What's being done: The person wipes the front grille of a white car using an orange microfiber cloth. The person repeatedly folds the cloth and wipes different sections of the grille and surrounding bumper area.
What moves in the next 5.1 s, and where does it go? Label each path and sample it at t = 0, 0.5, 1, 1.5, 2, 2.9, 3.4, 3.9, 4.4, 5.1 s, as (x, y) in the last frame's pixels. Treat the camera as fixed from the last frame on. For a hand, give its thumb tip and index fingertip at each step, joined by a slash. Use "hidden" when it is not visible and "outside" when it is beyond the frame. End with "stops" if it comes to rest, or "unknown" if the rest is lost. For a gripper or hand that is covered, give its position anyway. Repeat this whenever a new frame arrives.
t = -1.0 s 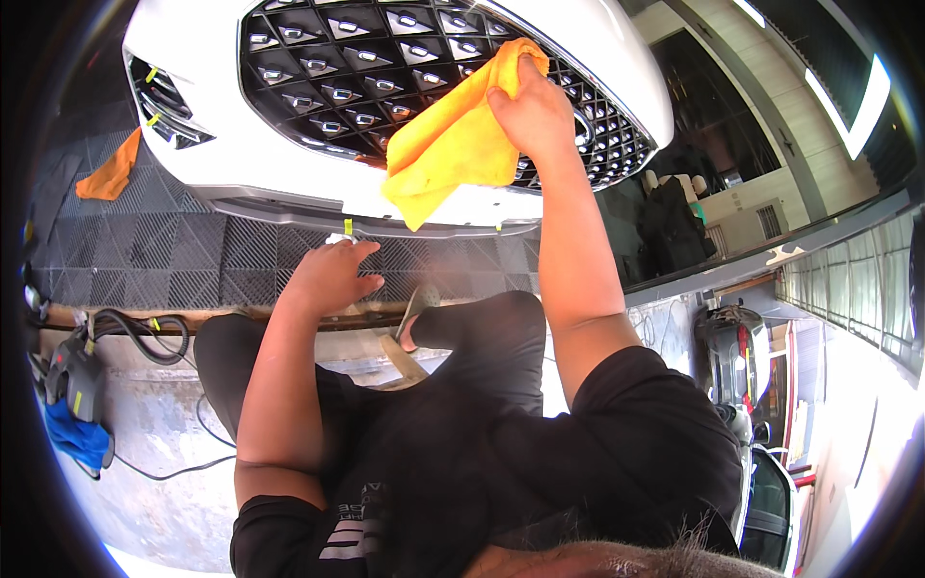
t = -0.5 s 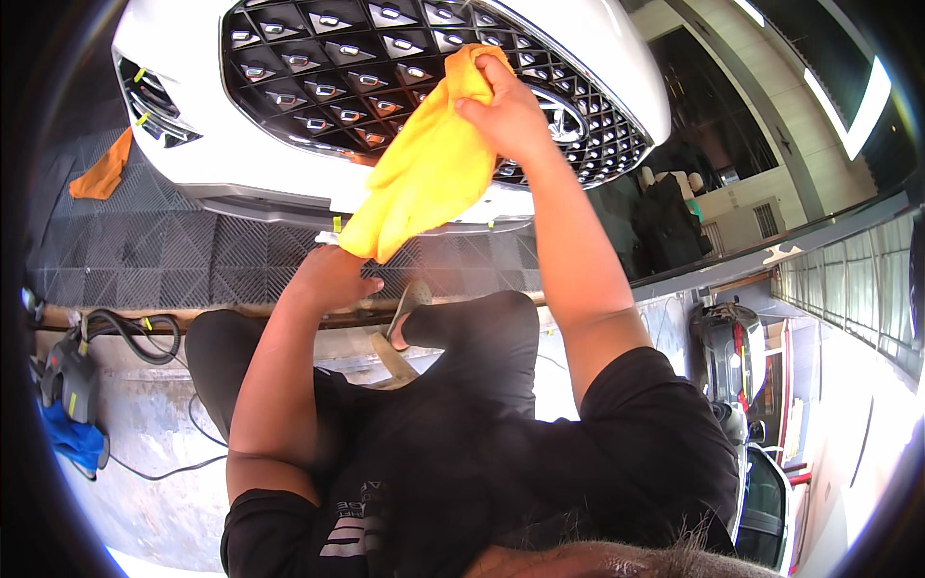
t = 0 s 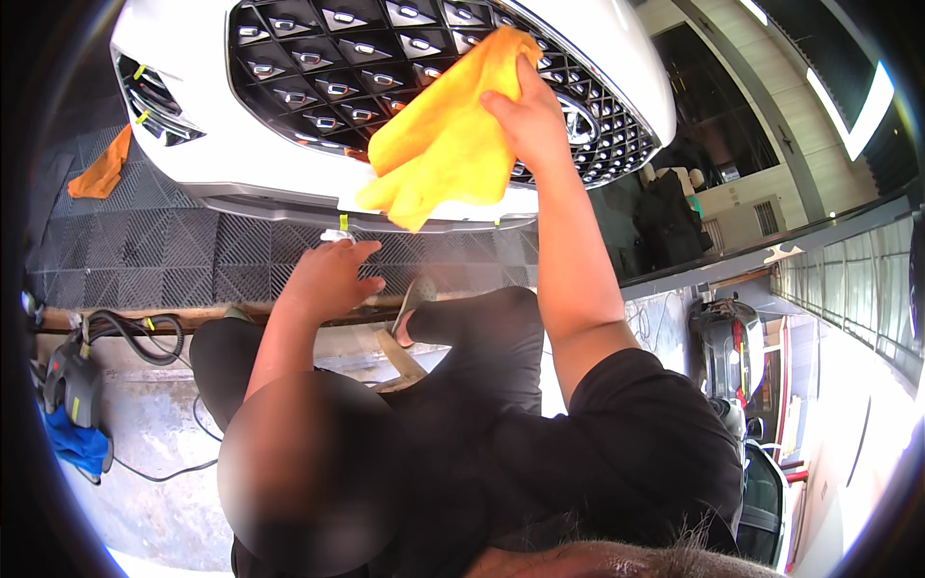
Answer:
orange microfiber cloth: (448, 137) (439, 217) (438, 297) (404, 158) (433, 119) (420, 131) (384, 134) (411, 140) (423, 148) (393, 127)
orange spray bottle with white trigger: (337, 240) (351, 263) (381, 258) (401, 254) (400, 239) (398, 261) (420, 258) (417, 255) (413, 252) (405, 257)
left hand: (376, 284)/(373, 246) (364, 204)/(363, 179) (419, 258)/(408, 250) (450, 47)/(438, 40) (483, 53)/(492, 31) (459, 43)/(483, 31) (444, 33)/(480, 20) (455, 51)/(450, 28) (484, 50)/(485, 23) (449, 19)/(486, 9)
right hand: (484, 96)/(515, 58) (464, 221)/(445, 188) (451, 269)/(425, 235) (389, 269)/(373, 231) (385, 279)/(369, 237) (391, 278)/(379, 235) (418, 275)/(405, 234) (404, 272)/(392, 232) (410, 269)/(399, 230) (402, 271)/(390, 231)

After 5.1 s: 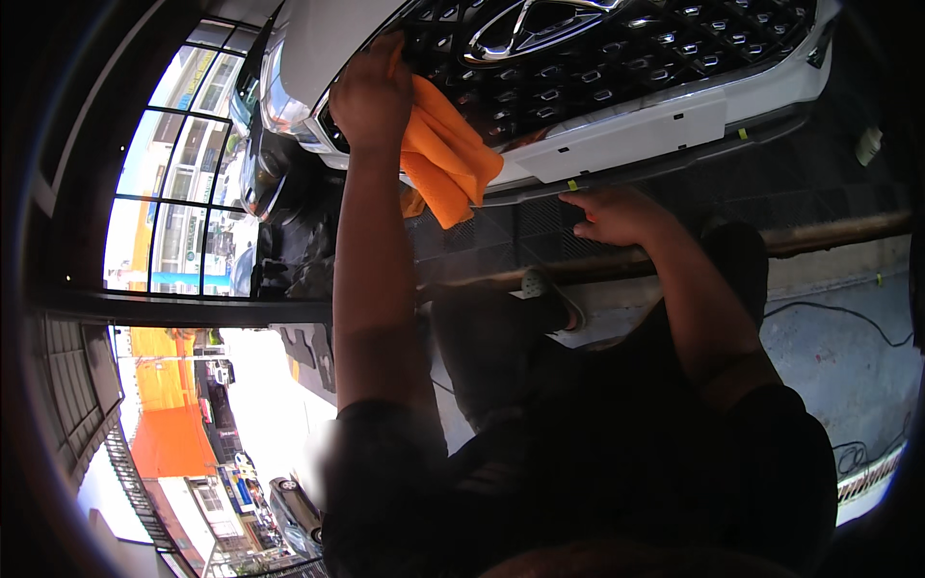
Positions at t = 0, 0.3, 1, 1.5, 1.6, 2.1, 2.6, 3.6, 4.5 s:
orange microfiber cloth: (442, 149) (450, 135) (411, 133) (439, 154) (427, 143) (443, 152) (475, 130) (445, 160) (447, 145)
left hand: (399, 60)/(397, 33) (402, 53)/(394, 39) (377, 65)/(365, 48) (391, 74)/(391, 54) (376, 75)/(379, 55) (383, 68)/(377, 56) (406, 39)/(390, 39) (389, 77)/(377, 72) (407, 81)/(382, 64)

